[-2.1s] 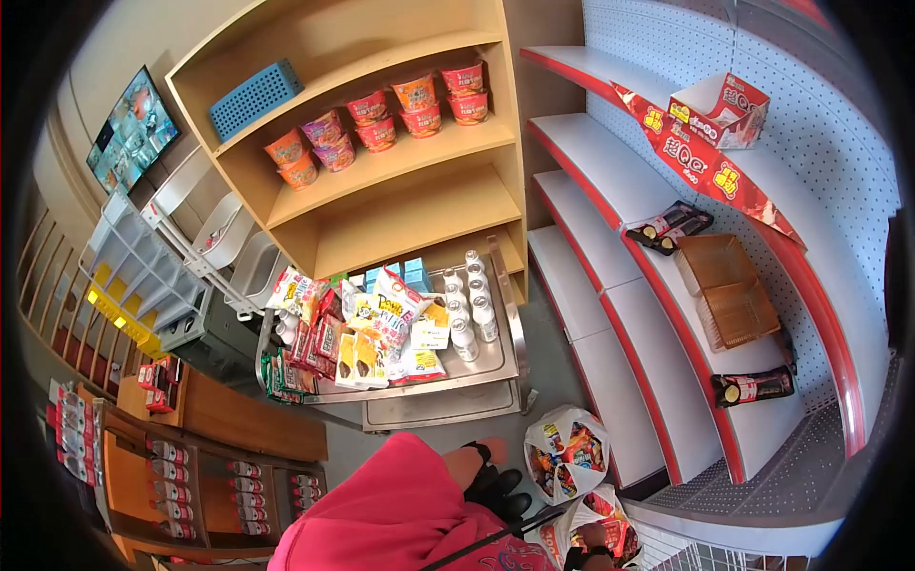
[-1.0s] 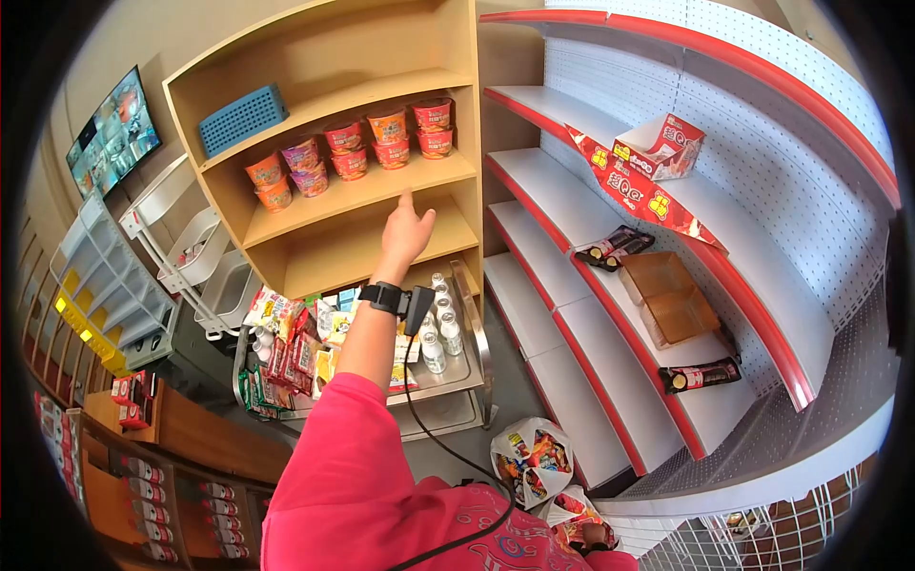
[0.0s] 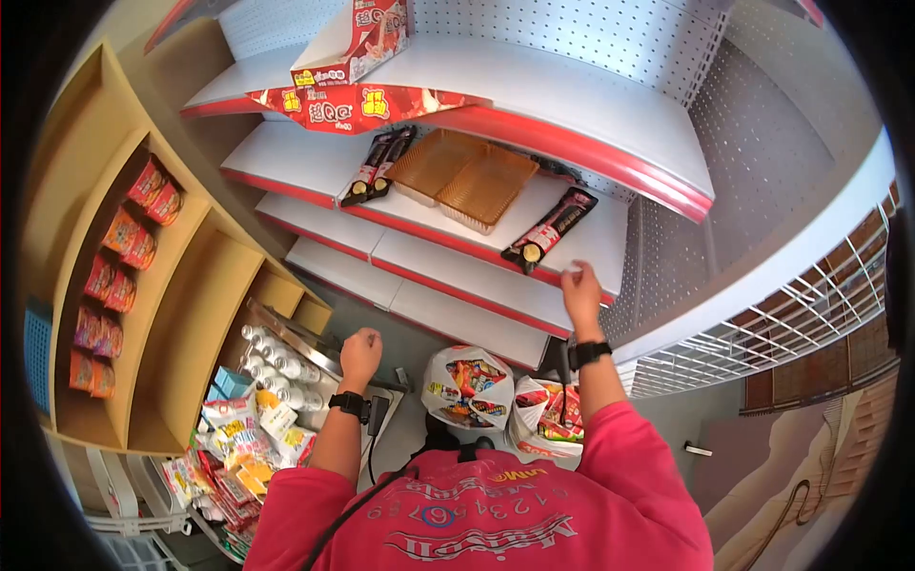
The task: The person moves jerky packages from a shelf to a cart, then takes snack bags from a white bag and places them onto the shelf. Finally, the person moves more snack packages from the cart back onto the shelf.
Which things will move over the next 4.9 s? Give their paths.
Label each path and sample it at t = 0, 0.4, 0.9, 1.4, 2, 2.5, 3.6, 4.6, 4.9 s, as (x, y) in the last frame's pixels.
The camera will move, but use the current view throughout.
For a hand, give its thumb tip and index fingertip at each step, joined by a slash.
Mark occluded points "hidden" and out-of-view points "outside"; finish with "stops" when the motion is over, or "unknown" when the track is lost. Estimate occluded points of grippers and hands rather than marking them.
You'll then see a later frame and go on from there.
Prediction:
black and red jerky package: (550, 228) (553, 226) (599, 315) (595, 400) (537, 384) (508, 391) (540, 552) outside outside
black and red jerky package: (390, 161) (390, 161) (399, 150) (379, 176) (231, 287) outside outside outside outside
black and red jerky package: (367, 170) (367, 170) (379, 145) (367, 161) (199, 276) hidden outside outside outside
left hand: (377, 336)/(377, 336) (362, 198)/(348, 179) (385, 183)/(361, 164) (376, 185)/(359, 178) (220, 322)/(214, 314) outside outside outside outside
right hand: (565, 271)/(574, 263) (543, 226)/(588, 226) (585, 336)/(624, 318) (584, 425)/(618, 402) (536, 413)/(556, 381) (522, 424)/(525, 386) outside/(543, 552) outside outside

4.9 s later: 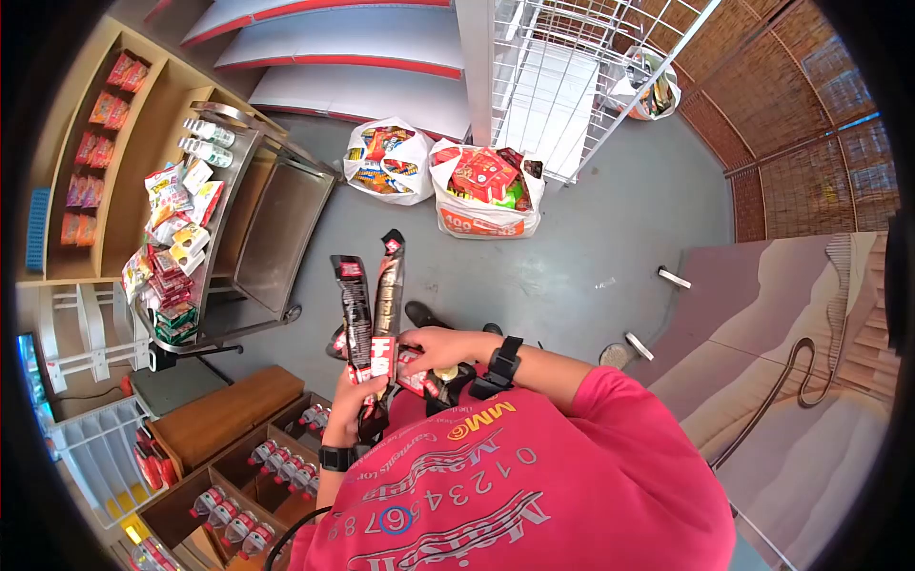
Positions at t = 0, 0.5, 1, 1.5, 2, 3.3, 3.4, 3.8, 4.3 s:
black and red jerky package: (405, 368) (281, 252) (204, 109) (107, 125) (75, 215) stops
black and red jerky package: (387, 311) (268, 221) (191, 118) (108, 209) (95, 256) (103, 259) (102, 258) (103, 257) (85, 244)
black and red jerky package: (355, 317) (249, 241) (185, 144) (110, 236) (100, 276) (110, 279) (108, 279) (108, 278) (94, 261)
left hand: (385, 379)/(380, 361) (282, 271)/(284, 262) (194, 172)/(195, 161) (128, 221)/(125, 228) (110, 266)/(109, 270) (117, 268)/(117, 272) (116, 267)/(115, 271) (117, 266)/(116, 270) (101, 246)/(99, 259)
right hand: (404, 375)/(396, 350) (306, 272)/(300, 250) (236, 116)/(240, 113) (125, 127)/(126, 126) (87, 217)/(87, 214) (88, 220)/(88, 216) (88, 220)/(87, 216) (90, 219)/(90, 213) (88, 232)/(92, 233)

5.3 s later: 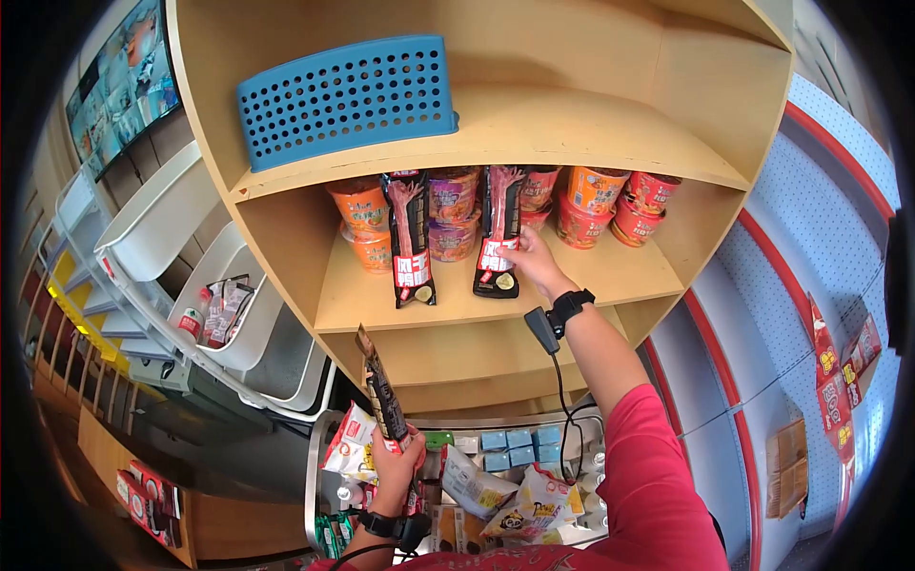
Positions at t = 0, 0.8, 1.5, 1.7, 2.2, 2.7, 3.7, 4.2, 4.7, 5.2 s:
black and red jerky package: (382, 393) (386, 397) (487, 354) (511, 348) (584, 229) (573, 226) stops
left hand: (422, 434)/(404, 426) (426, 439)/(408, 427) (488, 428)/(479, 404) (518, 423)/(499, 401) (522, 460)/(505, 441) (514, 466)/(496, 449) (581, 335)/(583, 301) (584, 317)/(578, 286) (585, 343)/(583, 312) (567, 552)/(572, 535)
right hand: (498, 250)/(503, 231) (508, 241)/(517, 227) (488, 376)/(473, 357) (524, 392)/(505, 365) (583, 250)/(585, 233) (575, 244)/(575, 228) (567, 274)/(574, 255) (568, 267)/(574, 245) (627, 252)/(632, 245) unknown

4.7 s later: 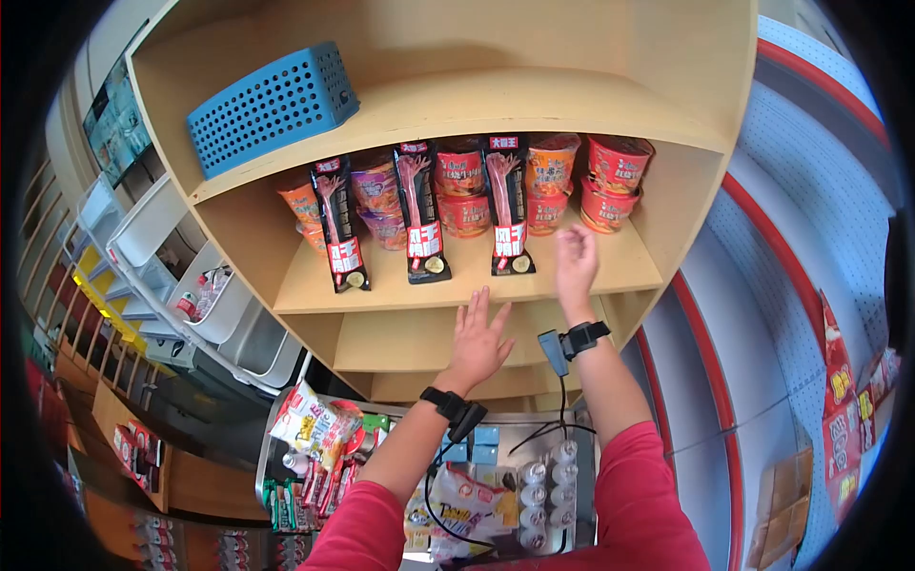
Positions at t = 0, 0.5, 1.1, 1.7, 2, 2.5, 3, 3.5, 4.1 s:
black and red jerky package: hidden hidden hidden hidden hidden hidden outside outside (574, 399)
left hand: (510, 338)/(506, 303) (403, 556)/(406, 540) outside outside outside outside outside outside (477, 524)/(486, 509)

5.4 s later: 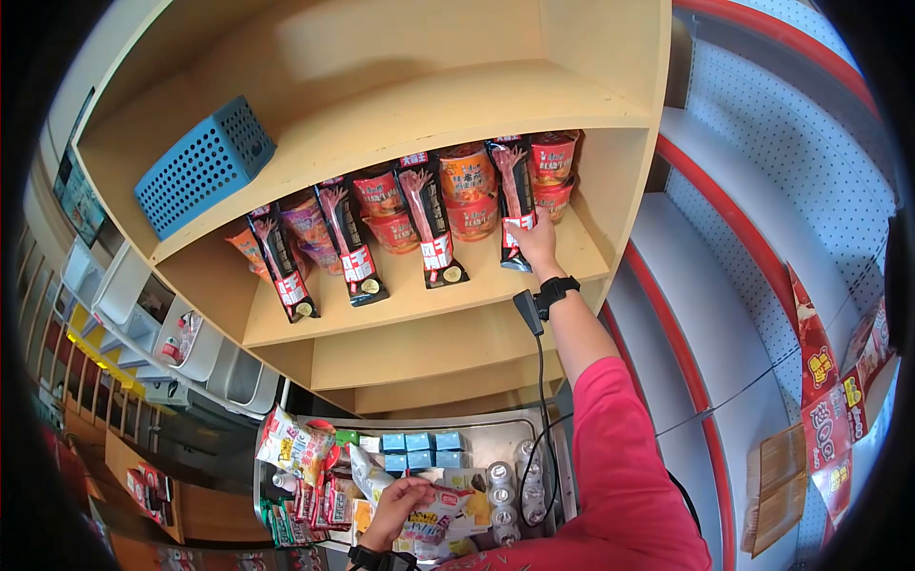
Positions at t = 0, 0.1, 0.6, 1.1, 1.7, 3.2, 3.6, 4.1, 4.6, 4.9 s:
left hand: (421, 489)/(427, 482) (421, 489)/(428, 483) (421, 490)/(428, 485) (415, 503)/(422, 495) (458, 412)/(465, 397) (507, 255)/(498, 261) (508, 254)/(495, 255) (502, 267)/(491, 259) (453, 433)/(457, 423) (305, 553)/(306, 541)
right hand: (506, 225)/(528, 210) (506, 226)/(528, 209) (507, 225)/(538, 208) (541, 272)/(570, 253) (528, 254)/(551, 240) (527, 254)/(534, 246) (527, 255)/(537, 241) (543, 248)/(556, 233) (776, 384)/(759, 365) unknown

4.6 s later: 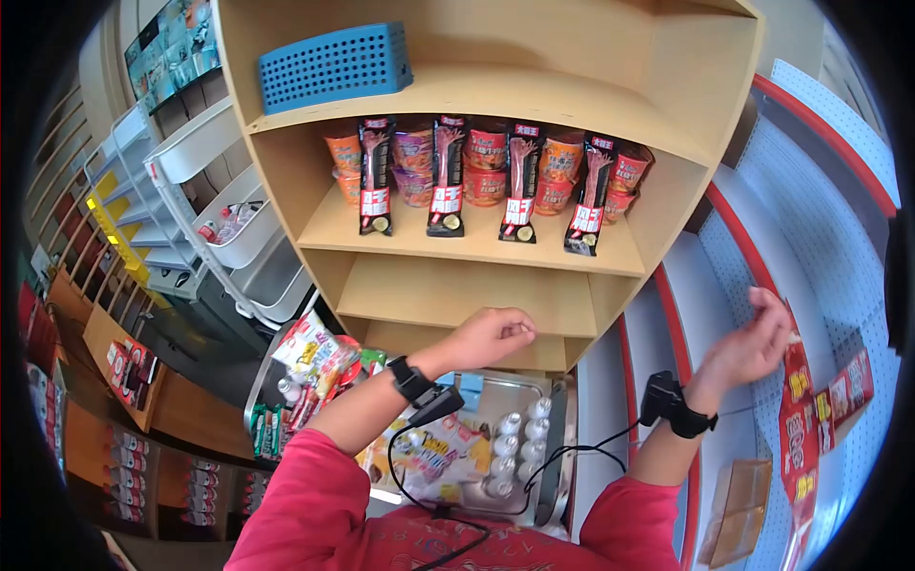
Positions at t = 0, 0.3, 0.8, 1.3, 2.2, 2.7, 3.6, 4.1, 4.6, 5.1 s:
left hand: (530, 339)/(533, 333) (352, 435)/(358, 421) (242, 490)/(248, 485) (308, 561)/(316, 557) outside outside outside outside outside outside
right hand: (774, 309)/(764, 297) outside outside outside outside outside outside outside outside outside

